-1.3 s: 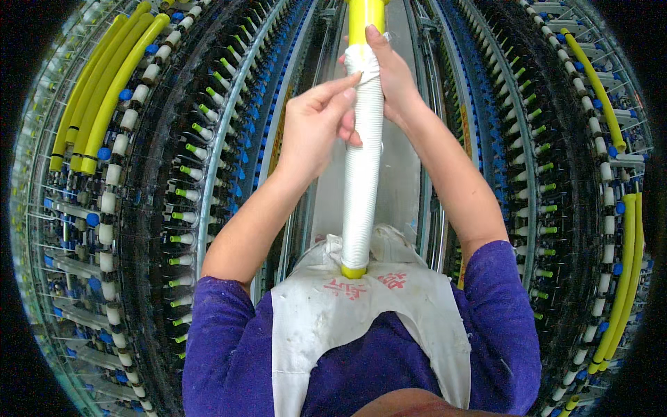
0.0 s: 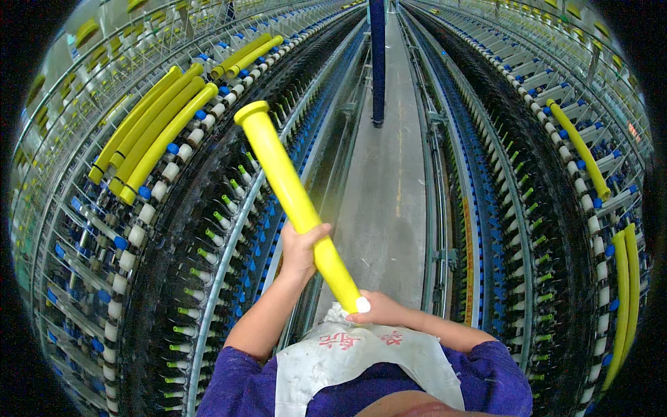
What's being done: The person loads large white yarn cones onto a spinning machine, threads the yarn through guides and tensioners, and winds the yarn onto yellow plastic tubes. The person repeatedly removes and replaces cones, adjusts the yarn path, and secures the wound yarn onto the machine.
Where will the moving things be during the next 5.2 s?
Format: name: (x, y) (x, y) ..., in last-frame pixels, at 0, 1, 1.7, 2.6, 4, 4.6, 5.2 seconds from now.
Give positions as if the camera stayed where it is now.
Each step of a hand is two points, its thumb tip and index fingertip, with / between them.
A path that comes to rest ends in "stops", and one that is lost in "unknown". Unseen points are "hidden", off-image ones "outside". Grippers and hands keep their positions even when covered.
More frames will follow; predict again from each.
yellow plastic tube: (297, 206) (296, 214) (316, 223) (149, 251) (166, 278) (141, 289) (148, 287)
white yarn bundle: (362, 306) (369, 322) (397, 327) (290, 312) (288, 295) (285, 292) (279, 296)
left hand: (329, 225)/(318, 219) (304, 216)/(301, 208) (333, 240)/(327, 223) (180, 264)/(171, 248) (169, 277)/(162, 273) (134, 290)/(131, 291) (162, 292)/(155, 288)
right hand: (351, 326)/(346, 309) (354, 323)/(340, 316) (365, 335)/(349, 321) (267, 325)/(248, 319) (261, 309)/(238, 302) (264, 301)/(261, 301) (256, 312)/(254, 305)

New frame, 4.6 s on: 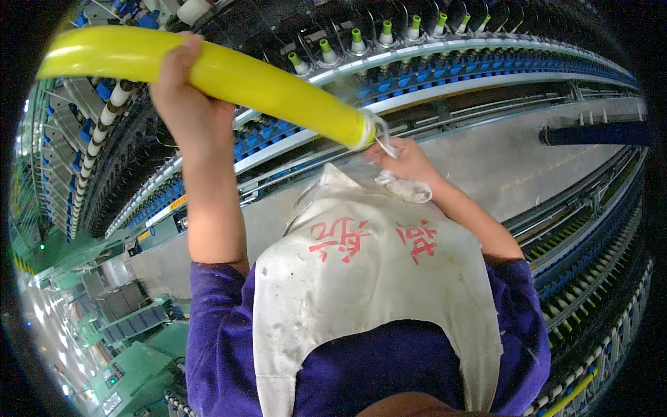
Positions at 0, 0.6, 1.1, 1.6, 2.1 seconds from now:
yellow plastic tube: (203, 68) (227, 62) (174, 49) (137, 9) (79, 86)
white yarn bundle: (401, 185) (398, 195) (372, 153) (408, 189) (261, 256)
left hand: (198, 44)/(195, 38) (255, 67)/(248, 48) (220, 49)/(209, 39) (134, 26)/(134, 3) (212, 253)/(217, 249)
right hand: (373, 166)/(370, 158) (357, 182)/(362, 165) (367, 179)/(362, 165) (397, 199)/(397, 192) (289, 258)/(279, 246)

